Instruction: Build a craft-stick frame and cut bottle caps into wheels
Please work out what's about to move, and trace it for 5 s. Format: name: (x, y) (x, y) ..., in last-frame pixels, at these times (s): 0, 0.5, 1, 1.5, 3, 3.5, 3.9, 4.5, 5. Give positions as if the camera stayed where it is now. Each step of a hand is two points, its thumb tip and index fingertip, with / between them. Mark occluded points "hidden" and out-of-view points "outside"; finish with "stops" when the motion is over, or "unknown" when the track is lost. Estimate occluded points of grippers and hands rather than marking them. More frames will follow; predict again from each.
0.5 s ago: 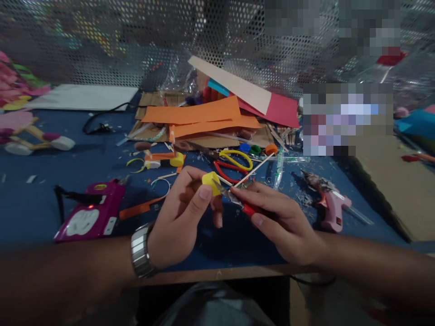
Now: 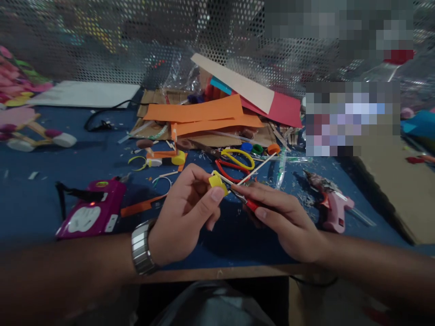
yellow bottle cap: (217, 185) (222, 189) (224, 189) (223, 190) (230, 199) (233, 204) (232, 199) (230, 206) (228, 207)
red and black utility knife: (250, 205) (250, 203) (251, 206) (251, 207) (252, 210) (254, 214) (252, 211) (251, 218) (250, 219)
left hand: (226, 184)/(210, 190) (233, 190)/(213, 194) (232, 200)/(218, 193) (229, 202)/(221, 188) (231, 208)/(227, 195) (237, 217)/(226, 202) (243, 209)/(233, 207) (245, 222)/(228, 236) (234, 211)/(231, 230)
right hand: (252, 209)/(233, 186) (252, 207)/(235, 185) (251, 217)/(235, 197) (252, 216)/(236, 198) (253, 219)/(235, 200) (253, 225)/(236, 203) (254, 220)/(234, 200) (254, 228)/(233, 203) (255, 230)/(232, 207)

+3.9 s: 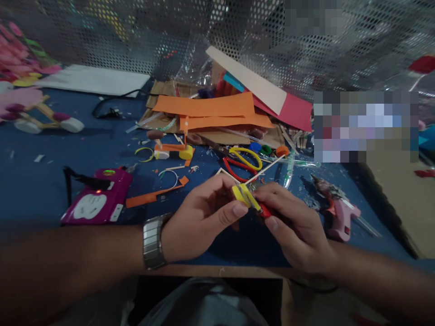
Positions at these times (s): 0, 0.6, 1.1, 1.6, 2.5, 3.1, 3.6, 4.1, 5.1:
yellow bottle cap: (245, 197) (241, 204) (240, 205) (246, 211) (245, 201) (249, 198) (247, 203) stops
red and black utility knife: (264, 211) (263, 217) (262, 219) (295, 217) (278, 197) (282, 202) (282, 207) (282, 210) (285, 216)
left hand: (258, 208)/(244, 205) (258, 221)/(238, 234) (248, 209)/(241, 228) (261, 228)/(235, 228) (256, 213)/(245, 213) (256, 212)/(250, 198) (256, 211)/(248, 200) (256, 221)/(250, 201) (261, 217)/(251, 196)
right hand: (263, 220)/(246, 198) (263, 229)/(247, 201) (264, 230)/(246, 205) (257, 227)/(261, 225) (250, 210)/(262, 222) (247, 216)/(262, 228) (249, 217)/(258, 231) (251, 221)/(275, 232) (252, 225)/(258, 242)

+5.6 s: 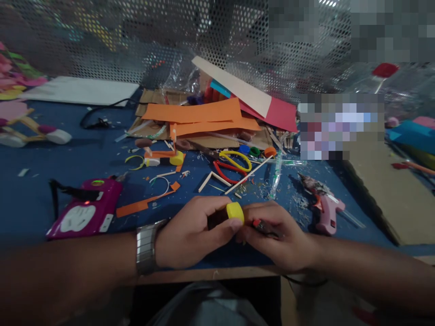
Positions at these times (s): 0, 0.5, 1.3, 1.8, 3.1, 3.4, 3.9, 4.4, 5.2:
yellow bottle cap: (235, 213) (235, 216) (236, 216) (232, 219) (231, 224) (230, 221) (232, 229) (230, 229) (229, 239)
red and black utility knife: (266, 228) (265, 235) (272, 222) (272, 231) (273, 231) (275, 227) (275, 241) (280, 245) (278, 248)
left hand: (254, 224)/(235, 237) (248, 229)/(231, 236) (249, 219)/(236, 231) (255, 234)/(233, 240) (250, 238)/(234, 245) (249, 235)/(228, 235) (253, 246)/(234, 250) (250, 242)/(227, 239) (254, 258)/(227, 253)
right hand: (236, 235)/(245, 250) (237, 244)/(261, 251) (238, 239)/(246, 256) (235, 244)/(250, 261) (240, 245)/(253, 264) (239, 244)/(254, 260) (243, 257)/(271, 260) (242, 264)/(271, 265) (244, 271)/(273, 263)

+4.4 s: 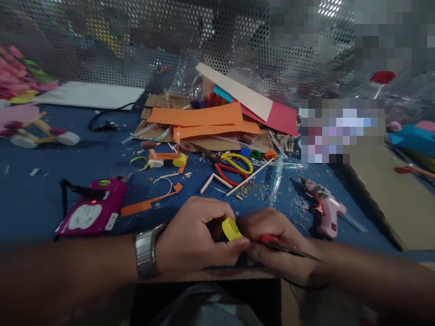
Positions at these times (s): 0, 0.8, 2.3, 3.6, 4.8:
yellow bottle cap: (231, 229) (230, 239) (227, 235) (224, 242) (220, 236)
left hand: (251, 242)/(228, 239) (254, 257)/(228, 252) (254, 251)/(232, 252) (246, 262)/(221, 259) (241, 245)/(214, 249)
right hand: (242, 263)/(271, 265) (244, 270)/(273, 264) (242, 255)/(265, 262) (239, 268)/(269, 263) (245, 267)/(264, 277)

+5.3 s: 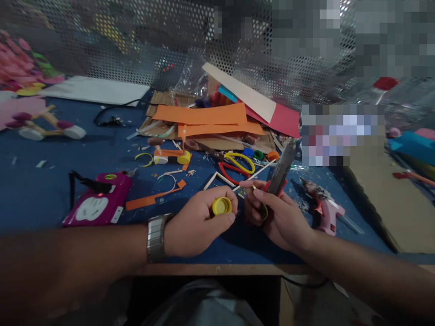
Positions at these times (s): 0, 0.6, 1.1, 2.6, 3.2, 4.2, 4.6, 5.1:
red and black utility knife: (280, 174) (289, 156) (282, 146) (252, 181) (251, 205) (249, 224) stops
orange bottle cap: (273, 156) (271, 156) (270, 156) (234, 198) (221, 180) (216, 194) (217, 198) (213, 197)
thin yellow plastic ring: (263, 213) (268, 170) hidden hidden hidden hidden hidden hidden
left hand: (232, 217)/(232, 219) (238, 217)/(234, 226) (234, 200)/(232, 217) (244, 208)/(239, 190) (223, 186)/(229, 176) (242, 210)/(228, 194) (246, 218)/(230, 201) (249, 220)/(225, 198)
right hand: (251, 189)/(242, 186) (267, 145)/(268, 148) (270, 153)/(267, 148) (235, 194)/(241, 193) (255, 194)/(240, 210) (238, 238)/(239, 228) (240, 242)/(244, 232) (240, 238)/(245, 233)

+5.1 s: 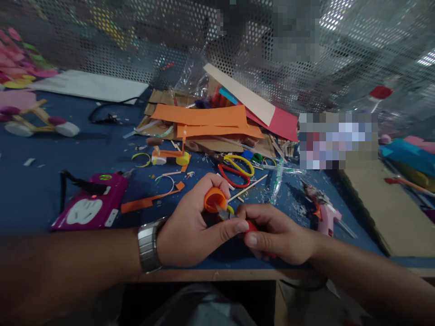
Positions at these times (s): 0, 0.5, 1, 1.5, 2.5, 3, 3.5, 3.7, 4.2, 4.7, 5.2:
orange bottle cap: (215, 200) (221, 205) (220, 206) (216, 200) (219, 200) (228, 215) (232, 211) (233, 213) (237, 221) (212, 186) (218, 193)
left hand: (252, 225)/(227, 201) (250, 225)/(233, 208) (250, 225)/(233, 208) (250, 217)/(228, 200) (248, 214)/(230, 203) (246, 220)/(241, 214) (246, 232)/(243, 224) (247, 234)/(243, 227) (247, 233)/(245, 228) (222, 182)/(223, 188) (226, 184)/(225, 192)
right hand: (243, 244)/(246, 237) (243, 246)/(248, 241) (243, 244)/(247, 241) (244, 238)/(247, 238) (239, 239)/(245, 235) (233, 242)/(236, 232) (234, 250)/(237, 239) (235, 250)/(240, 239) (237, 250)/(247, 243) (236, 239)/(247, 234) (246, 208)/(237, 238)

